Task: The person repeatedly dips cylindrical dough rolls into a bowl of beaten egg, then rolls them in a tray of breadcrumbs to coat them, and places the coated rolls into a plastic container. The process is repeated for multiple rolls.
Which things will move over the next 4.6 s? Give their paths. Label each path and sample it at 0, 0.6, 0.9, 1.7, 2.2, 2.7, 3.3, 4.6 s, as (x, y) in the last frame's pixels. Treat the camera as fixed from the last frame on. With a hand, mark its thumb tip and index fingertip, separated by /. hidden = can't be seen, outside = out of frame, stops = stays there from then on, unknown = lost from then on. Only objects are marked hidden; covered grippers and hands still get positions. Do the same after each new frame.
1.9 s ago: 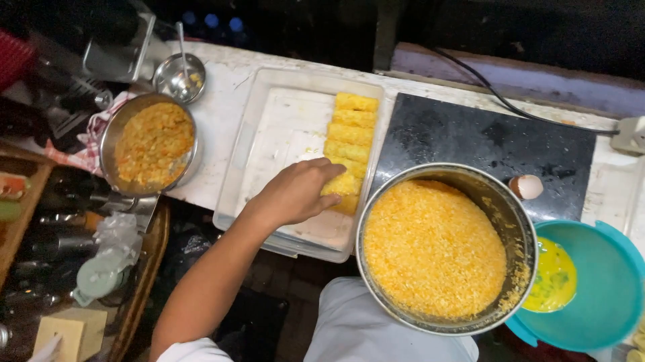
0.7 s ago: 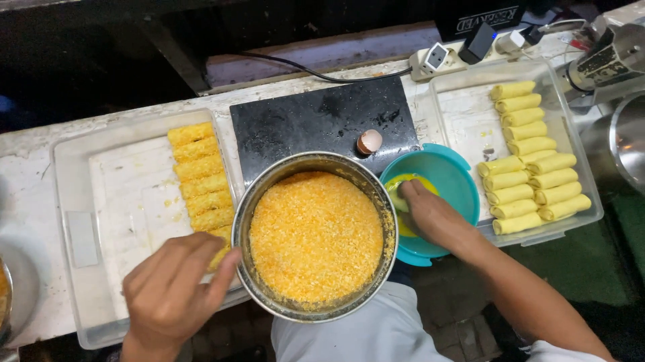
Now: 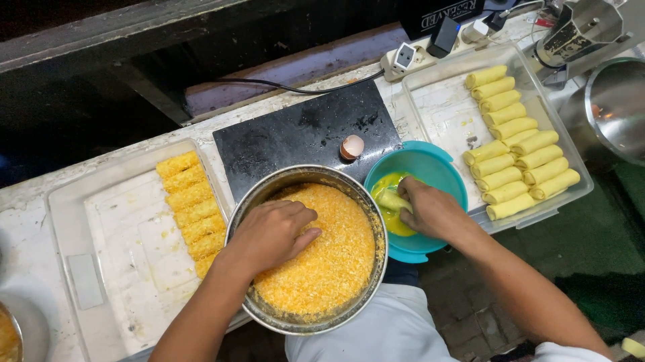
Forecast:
yellow dough roll: (394, 201) (404, 195) (411, 199) (426, 185) (421, 187) (425, 174) (337, 229) hidden
left hand: (317, 227)/(314, 220) (315, 233)/(313, 224) (314, 232)/(311, 223) (312, 240)/(310, 229) (313, 239)/(312, 226) (313, 234)/(312, 223) (289, 209)/(310, 191) (309, 279)/(299, 220)
right hand: (404, 216)/(404, 196) (413, 205)/(412, 190) (419, 200)/(416, 189) (425, 196)/(423, 175) (443, 175)/(435, 182) (432, 193)/(441, 168) (377, 238)/(361, 247) (531, 171)/(526, 173)

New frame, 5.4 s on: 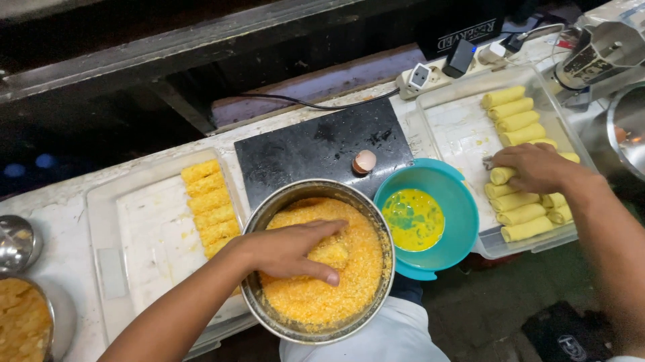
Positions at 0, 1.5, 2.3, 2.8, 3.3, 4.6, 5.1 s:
yellow dough roll: (324, 251) (233, 313) (236, 305) (238, 299) (240, 294) (228, 306) (224, 292)
yellow dough roll: (504, 174) hidden (407, 221) (404, 214) (408, 217) stops
left hand: (341, 275)/(346, 227) (232, 327)/(220, 297) (246, 317)/(197, 275) (245, 307)/(199, 261) (245, 302)/(201, 259) (214, 333)/(219, 337) (261, 326)/(230, 309)
right hand: (515, 186)/(492, 166) (420, 220)/(420, 204) (413, 237)/(408, 197) (417, 239)/(416, 211) (417, 234)/(408, 212) (417, 233)/(412, 197) (420, 233)/(408, 197)

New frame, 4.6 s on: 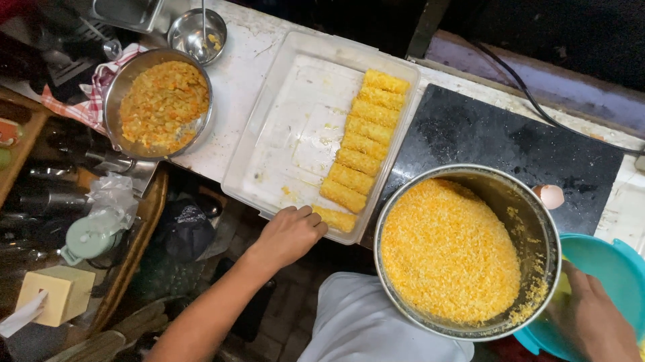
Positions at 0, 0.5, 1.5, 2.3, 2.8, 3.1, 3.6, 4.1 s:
yellow dough roll: (334, 218) (341, 205) (351, 202) stops
yellow dough roll: (563, 282) (564, 281) hidden (630, 304) (573, 280) outside (475, 253) hidden
left hand: (308, 228)/(311, 235) (350, 256)/(333, 221) (334, 256)/(309, 235) (370, 215)/(383, 180) (456, 231)/(466, 206) (489, 234)/(490, 216) (524, 227)/(509, 217) (507, 262)/(503, 262)
right hand: (542, 297)/(564, 262) (541, 299)/(558, 259) (549, 291)/(560, 262) outside/(639, 290) (581, 290)/(585, 273) outside (522, 315)/(504, 303) (628, 338)/(620, 337)

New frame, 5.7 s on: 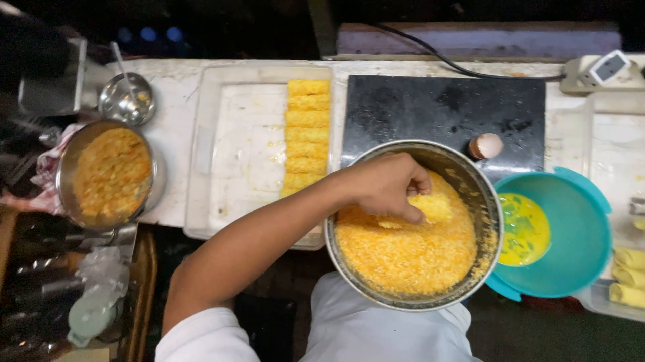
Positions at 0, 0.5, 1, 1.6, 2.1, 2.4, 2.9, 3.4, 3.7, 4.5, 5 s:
yellow dough roll: (421, 209) (285, 220) (292, 229) stops
yellow dough roll: (631, 258) (592, 245) (560, 234) (505, 211) (518, 207) (510, 217) (548, 224) (537, 228) (532, 229) (509, 222) (577, 240)
left hand: (413, 218)/(410, 198) (278, 228)/(282, 212) (284, 237)/(266, 206) (313, 209)/(301, 190) (415, 241)/(420, 213) (414, 239)/(420, 212) (412, 240)/(414, 214) (408, 238)/(407, 216) (407, 239)/(404, 217) (407, 239)/(406, 215) (406, 240)/(403, 219)

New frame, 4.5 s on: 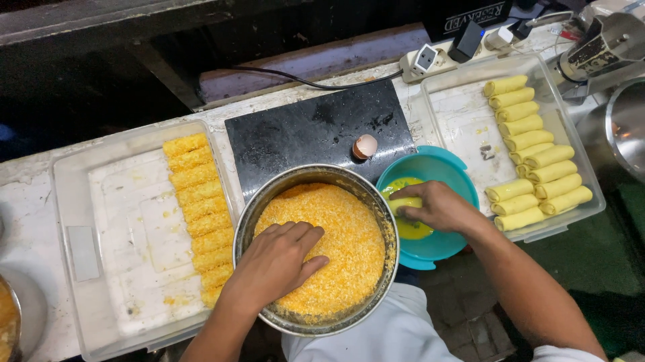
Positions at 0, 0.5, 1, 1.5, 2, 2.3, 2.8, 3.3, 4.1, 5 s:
yellow dough roll: (405, 206) (455, 201) (468, 202) (467, 202) (477, 196) (487, 197) (484, 209) (504, 215) (533, 226) (488, 225)
right hand: (401, 212)/(390, 198) (461, 209)/(448, 189) (480, 207)/(467, 189) (478, 204)/(464, 188) (489, 197)/(474, 183) (503, 197)/(485, 184) (492, 209)/(480, 195) (508, 211)/(497, 204) (532, 220)/(517, 211) (500, 229)/(488, 224)

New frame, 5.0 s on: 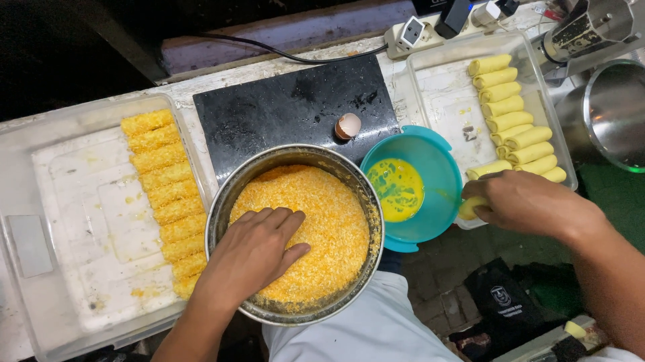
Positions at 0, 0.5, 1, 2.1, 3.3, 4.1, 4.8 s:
yellow dough roll: (472, 207) (469, 215) (492, 230) (302, 228) hidden (305, 215) (140, 160)
left hand: (307, 248)/(298, 223) (307, 249)/(298, 225) (307, 250)/(297, 225) (306, 192)/(306, 190) (299, 257)/(300, 185) (309, 259)/(314, 187) (161, 193)/(149, 159)
right hand: (483, 211)/(472, 206) (478, 217)/(477, 207) (499, 231)/(496, 235) (362, 278)/(350, 270) (499, 187)/(495, 179) (493, 189)/(470, 174) unknown

